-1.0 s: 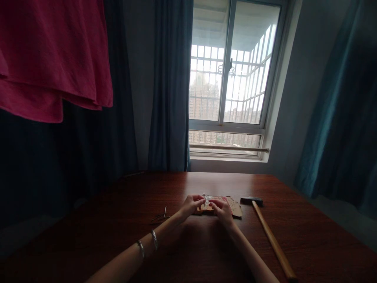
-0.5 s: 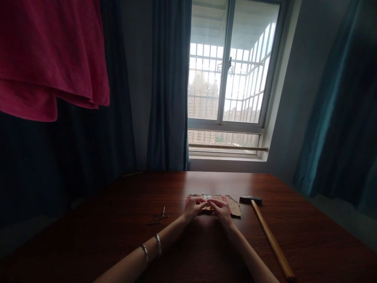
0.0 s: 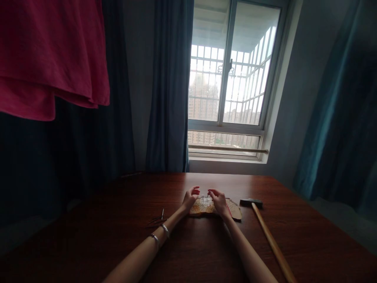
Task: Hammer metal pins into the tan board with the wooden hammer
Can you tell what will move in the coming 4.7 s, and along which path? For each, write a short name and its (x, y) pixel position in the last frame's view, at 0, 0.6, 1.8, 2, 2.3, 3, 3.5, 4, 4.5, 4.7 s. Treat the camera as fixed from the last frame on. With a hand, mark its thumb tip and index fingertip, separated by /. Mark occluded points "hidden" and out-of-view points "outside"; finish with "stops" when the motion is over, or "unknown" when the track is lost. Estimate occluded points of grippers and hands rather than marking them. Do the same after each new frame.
wooden-handled hammer: (265, 229) (265, 229) (265, 229) (265, 229) (265, 229) (265, 229) (261, 219) (225, 211) (219, 208) (218, 209)
left hand: (197, 197)/(199, 188) (199, 200)/(204, 191) (208, 199)/(207, 199) stops
right hand: (210, 191)/(208, 191) (208, 195)/(205, 195) (208, 200)/(205, 202) (208, 200)/(205, 202) (221, 194)/(218, 192) (270, 249)/(275, 245) (267, 236)/(267, 237) (234, 228)/(230, 221) (226, 223)/(222, 217) (226, 224)/(222, 219)

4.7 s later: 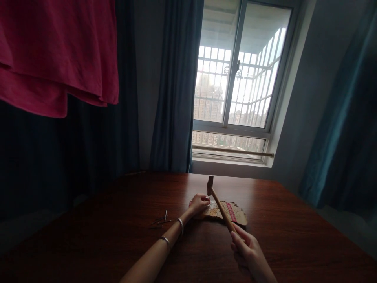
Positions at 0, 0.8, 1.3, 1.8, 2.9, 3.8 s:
wooden-handled hammer: (223, 213) (224, 214) (226, 213) (224, 212) (224, 213) (236, 214)
right hand: (232, 230)/(227, 224) (233, 233)/(227, 226) (235, 231)/(229, 224) (232, 229)/(227, 222) (232, 230)/(227, 223) (244, 235)/(243, 226)

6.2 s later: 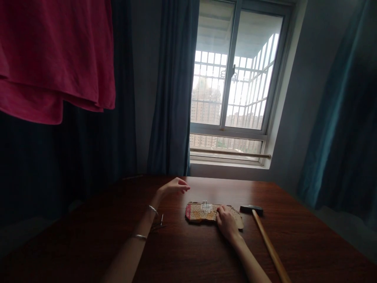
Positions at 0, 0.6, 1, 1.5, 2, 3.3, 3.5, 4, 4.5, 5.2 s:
metal pin: (162, 219) (162, 219) (167, 216) (179, 208) (186, 199) (216, 199) (211, 201) (209, 204) stops
left hand: (189, 190)/(188, 192) (163, 221)/(165, 216) (169, 220)/(168, 214) (177, 210)/(177, 211) (187, 198)/(187, 200) (201, 199)/(204, 193) (203, 204)/(205, 195) (204, 208)/(208, 202) (205, 208)/(208, 202) (211, 204)/(209, 204)
right hand: (221, 213)/(217, 213) (220, 213)/(217, 213) (220, 213)/(217, 212) (220, 214)/(216, 212) (219, 211)/(216, 210) (216, 200)/(215, 199) (212, 200)/(210, 199) (211, 202)/(208, 202) (211, 204)/(207, 203) (211, 207)/(208, 207)

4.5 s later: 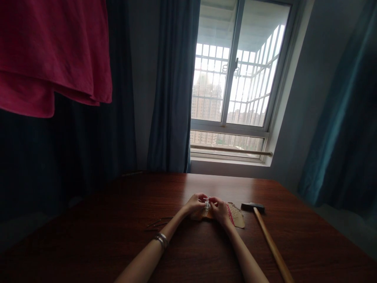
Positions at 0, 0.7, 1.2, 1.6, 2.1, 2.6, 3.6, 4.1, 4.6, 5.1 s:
wooden-handled hammer: (266, 232) (266, 232) (266, 232) (266, 232) (266, 232) (258, 224) (224, 215) (223, 211) (222, 215) (223, 216)
right hand: (212, 202)/(208, 201) (212, 204)/(208, 205) (213, 205)/(209, 205) (251, 214)/(249, 207) (272, 259)/(275, 253) (266, 244)/(264, 235) (235, 234)/(232, 224) stops

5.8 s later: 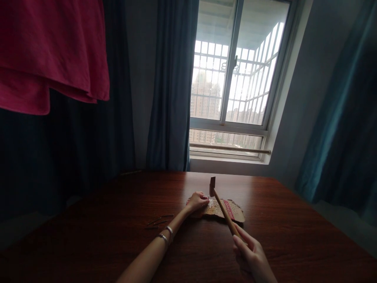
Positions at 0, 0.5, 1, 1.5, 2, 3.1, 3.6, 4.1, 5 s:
wooden-handled hammer: (225, 214) (223, 216) (224, 210) (223, 213) (223, 216) hidden hidden (272, 237) (272, 237)
left hand: (210, 201)/(207, 203) (210, 201)/(208, 204) (210, 201)/(208, 203) (210, 202)/(208, 203) (209, 201)/(208, 203) (208, 203)/(209, 202) (208, 203)/(209, 203) (208, 204)/(209, 203) (199, 196)/(202, 193)

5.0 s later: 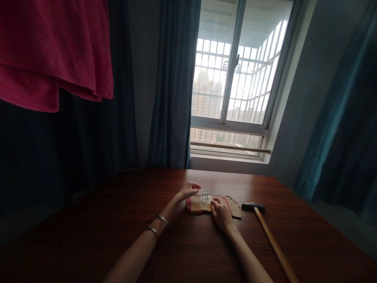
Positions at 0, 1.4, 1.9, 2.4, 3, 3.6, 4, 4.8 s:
metal pin: hidden (194, 197) (206, 202) (210, 201) (213, 192) (210, 196) stops
left hand: (199, 192)/(201, 190) (195, 197)/(194, 198) (208, 202)/(206, 203) (210, 204)/(210, 204) (199, 194)/(201, 185) (204, 196)/(207, 186) (205, 198)/(208, 187) (212, 197)/(210, 196)
right hand: (215, 206)/(210, 203) (212, 206)/(207, 201) (209, 203)/(206, 205) (212, 201)/(210, 202) (214, 191)/(213, 191) (212, 195)/(209, 194) (212, 196)/(209, 195) (211, 199)/(209, 200)

